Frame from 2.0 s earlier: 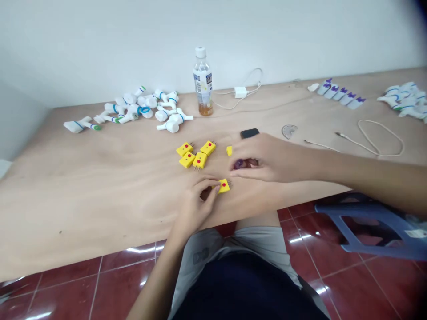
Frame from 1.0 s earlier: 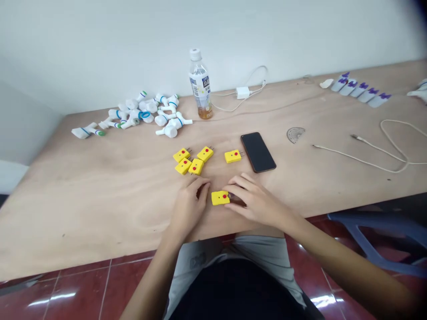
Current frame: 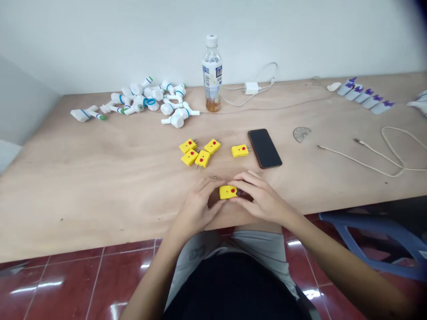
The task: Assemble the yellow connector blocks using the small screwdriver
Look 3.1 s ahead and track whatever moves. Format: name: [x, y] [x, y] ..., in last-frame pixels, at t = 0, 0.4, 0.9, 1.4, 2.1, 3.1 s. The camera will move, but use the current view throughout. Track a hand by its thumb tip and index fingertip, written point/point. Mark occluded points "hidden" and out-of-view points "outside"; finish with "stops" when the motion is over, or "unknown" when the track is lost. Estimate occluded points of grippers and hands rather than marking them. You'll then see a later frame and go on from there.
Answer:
small purple screwdriver: [241, 192] [255, 183] [238, 186] [244, 190] [243, 186] [238, 174]
yellow connector cover: [228, 191] [240, 181] [209, 188] [202, 187] [197, 187] [192, 187]
left hand: [225, 198]/[229, 184] [221, 197]/[224, 182] [207, 195]/[211, 182] [202, 191]/[205, 181] [198, 193]/[199, 181] [231, 192]/[231, 180]
right hand: [232, 199]/[226, 188] [243, 189]/[240, 175] [225, 200]/[221, 177] [235, 197]/[231, 188] [236, 195]/[232, 184] [255, 146]/[249, 174]

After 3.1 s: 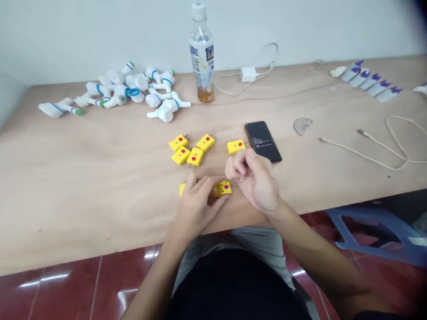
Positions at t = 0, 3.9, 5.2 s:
left hand: [226, 193]/[226, 181] [226, 192]/[215, 199] [226, 192]/[217, 199]
right hand: [253, 147]/[246, 177] [223, 180]/[235, 185] [229, 173]/[250, 179]

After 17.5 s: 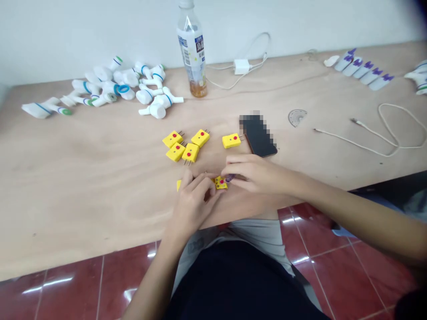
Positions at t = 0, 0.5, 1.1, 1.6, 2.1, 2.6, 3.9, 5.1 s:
small purple screwdriver: [230, 177] [237, 154] [222, 178] [217, 168] [230, 189] [225, 189] [225, 170] [217, 168]
yellow connector cover: [179, 185] [179, 185] [179, 185] [179, 185] hidden hidden [191, 181] [184, 184]
yellow connector base with red button: [220, 182] [219, 182] [220, 184] [218, 185] [215, 184] [215, 184] [211, 189] [205, 192]
left hand: [220, 187]/[210, 199] [220, 186]/[210, 199] [220, 187]/[211, 199] [220, 189]/[208, 202] [216, 189]/[206, 202] [215, 188]/[206, 203] [211, 194]/[202, 207] [182, 190]/[186, 186]
right hand: [227, 179]/[225, 184] [225, 157]/[231, 167] [224, 175]/[223, 180] [218, 170]/[219, 174] [228, 191]/[224, 191] [225, 190]/[222, 193] [222, 171]/[222, 174] [217, 167]/[213, 171]

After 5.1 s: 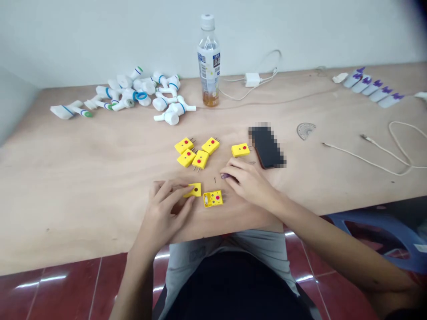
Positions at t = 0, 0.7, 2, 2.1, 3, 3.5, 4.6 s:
small purple screwdriver: [225, 176] [244, 189] hidden hidden hidden [234, 192] [242, 191]
yellow connector base with red button: [213, 199] [218, 199] [230, 201] stops
left hand: [191, 196]/[195, 191] [220, 204]/[222, 198] [226, 202]/[221, 206] [226, 202]/[218, 211] [226, 203]/[218, 211] [227, 203]/[219, 210] [227, 204]/[218, 213]
right hand: [226, 175]/[221, 178] [279, 159]/[278, 186] [220, 180]/[239, 205] [218, 173]/[244, 197] [238, 191]/[239, 206] [226, 196]/[223, 198] [238, 201]/[249, 207]

